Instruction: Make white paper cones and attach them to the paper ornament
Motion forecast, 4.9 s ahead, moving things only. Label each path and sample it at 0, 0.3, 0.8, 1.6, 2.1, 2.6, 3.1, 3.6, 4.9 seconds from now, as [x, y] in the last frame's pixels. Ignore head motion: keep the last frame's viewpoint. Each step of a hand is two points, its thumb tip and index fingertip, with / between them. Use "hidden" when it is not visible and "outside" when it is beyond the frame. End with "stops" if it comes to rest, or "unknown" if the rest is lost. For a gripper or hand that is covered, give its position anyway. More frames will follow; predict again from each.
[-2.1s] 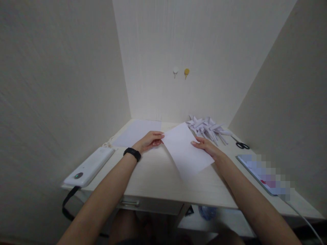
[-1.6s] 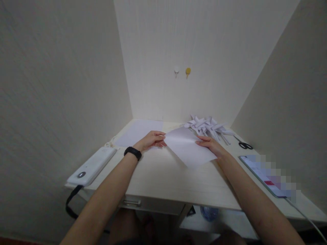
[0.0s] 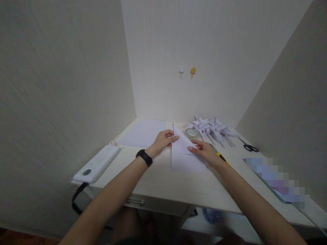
white paper sheet: [184, 151] [186, 150] [187, 150] [188, 153] [192, 154] [192, 148] [192, 125] [192, 121] [188, 127]
left hand: [180, 137]/[174, 134] [182, 138]/[177, 130] [182, 138]/[183, 132] [184, 140]/[183, 137] [185, 142]/[187, 138] [184, 140]/[186, 136] [191, 114]/[189, 108] [197, 107]/[199, 103] [192, 112]/[197, 110]
right hand: [189, 147]/[186, 141] [191, 144]/[189, 139] [188, 147]/[187, 144] [186, 135]/[188, 134] [194, 132]/[195, 134] [201, 126]/[201, 127] [194, 109]/[195, 113] [206, 98]/[205, 101] [201, 103]/[202, 105]

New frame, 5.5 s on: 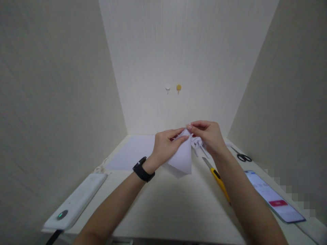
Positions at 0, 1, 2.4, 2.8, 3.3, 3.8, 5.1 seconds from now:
white paper sheet: [181, 156] [178, 152] [177, 151] [178, 153] stops
left hand: [187, 137]/[186, 129] [179, 130]/[184, 126] [179, 132]/[185, 128] [180, 133]/[187, 129] [180, 133]/[186, 129] [179, 131]/[184, 127] [178, 130]/[177, 128]
right hand: [186, 126]/[188, 127] [185, 123]/[184, 124] [186, 123]/[188, 124] [189, 122]/[190, 124] [187, 124]/[189, 125] [182, 126]/[183, 129] [179, 132]/[181, 136]

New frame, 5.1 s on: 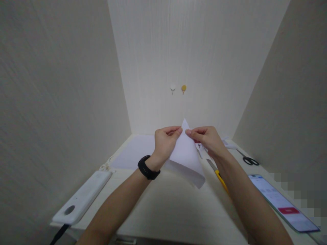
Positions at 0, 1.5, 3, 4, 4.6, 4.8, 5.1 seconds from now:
white paper sheet: [184, 154] [184, 146] [180, 149] [174, 164] [174, 165] [176, 163] [183, 172]
left hand: [183, 130]/[182, 128] [178, 124]/[176, 124] [180, 125]/[179, 130] [173, 139]/[170, 144] [170, 138]/[166, 144] [171, 138]/[167, 144] [174, 141]/[172, 144]
right hand: [184, 132]/[186, 137] [184, 134]/[186, 138] [182, 140]/[186, 144] [182, 160]/[183, 162] [198, 176]/[197, 176] [200, 167]/[198, 165] [191, 168]/[194, 171]

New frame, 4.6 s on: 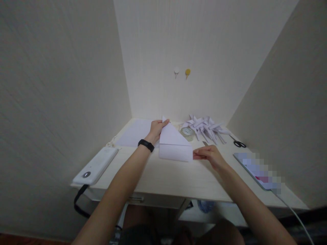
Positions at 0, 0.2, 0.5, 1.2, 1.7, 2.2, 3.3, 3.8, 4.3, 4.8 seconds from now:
white paper sheet: [174, 142] [176, 141] [182, 148] [184, 163] [181, 154] [180, 132] [184, 142] [184, 143] [186, 144] [186, 145]
left hand: [171, 120]/[167, 125] [172, 120]/[168, 125] [174, 122]/[173, 126] [183, 152]/[181, 151] [181, 145]/[176, 147] [174, 130]/[170, 130] [174, 137]/[170, 139] [174, 136]/[170, 139] [175, 137]/[172, 140] [177, 140]/[173, 142]
right hand: [195, 151]/[193, 152] [197, 143]/[194, 143] [189, 145]/[191, 148] [189, 150]/[189, 150] [188, 138]/[188, 135] [191, 132]/[192, 133] [188, 138]/[188, 138] [187, 140]/[187, 138] [189, 140]/[188, 140] [187, 142]/[188, 141]

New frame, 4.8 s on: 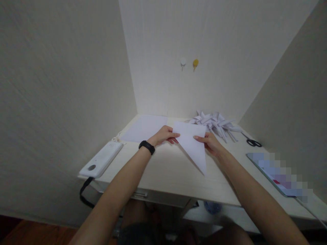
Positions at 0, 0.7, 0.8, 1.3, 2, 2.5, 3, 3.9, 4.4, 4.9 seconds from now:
white paper sheet: [192, 142] [193, 142] [193, 142] [191, 142] [189, 138] [178, 156] [179, 159] [180, 162] [182, 161] [183, 161]
left hand: [182, 136]/[178, 138] [181, 136]/[179, 137] [181, 136]/[179, 137] [181, 135]/[178, 137] [178, 136]/[178, 135] [170, 156]/[165, 146] [179, 175]/[182, 166] [163, 175]/[169, 169] [168, 173]/[173, 169] [156, 160]/[157, 158]
right hand: [193, 138]/[194, 137] [193, 139]/[194, 135] [193, 139]/[193, 135] [192, 139]/[192, 136] [194, 142]/[197, 133] [180, 180]/[180, 166] [183, 181]/[181, 168] [221, 196]/[212, 183] [190, 161]/[188, 150] [186, 166]/[188, 156]

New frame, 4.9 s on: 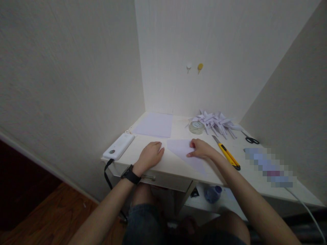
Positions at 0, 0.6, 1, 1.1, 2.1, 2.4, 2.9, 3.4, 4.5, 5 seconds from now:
white paper sheet: [186, 152] [186, 147] [190, 134] [192, 132] [193, 138] [194, 138] [190, 134] [183, 131] [184, 138] [194, 129]
left hand: [164, 148]/[163, 148] [175, 137]/[174, 141] [182, 127]/[180, 130] [184, 128]/[181, 131] [183, 133]/[182, 134] [181, 132]/[183, 131] [184, 125]/[186, 128] [188, 127]/[183, 127] [190, 134]/[185, 135] [188, 130]/[192, 130]
right hand: [188, 156]/[191, 148] [189, 143]/[192, 138] [195, 131]/[194, 133] [194, 132]/[195, 133] [195, 135]/[195, 133] [196, 136]/[195, 132] [198, 137]/[193, 130] [194, 131]/[191, 128] [192, 133]/[191, 132] [198, 130]/[197, 128]

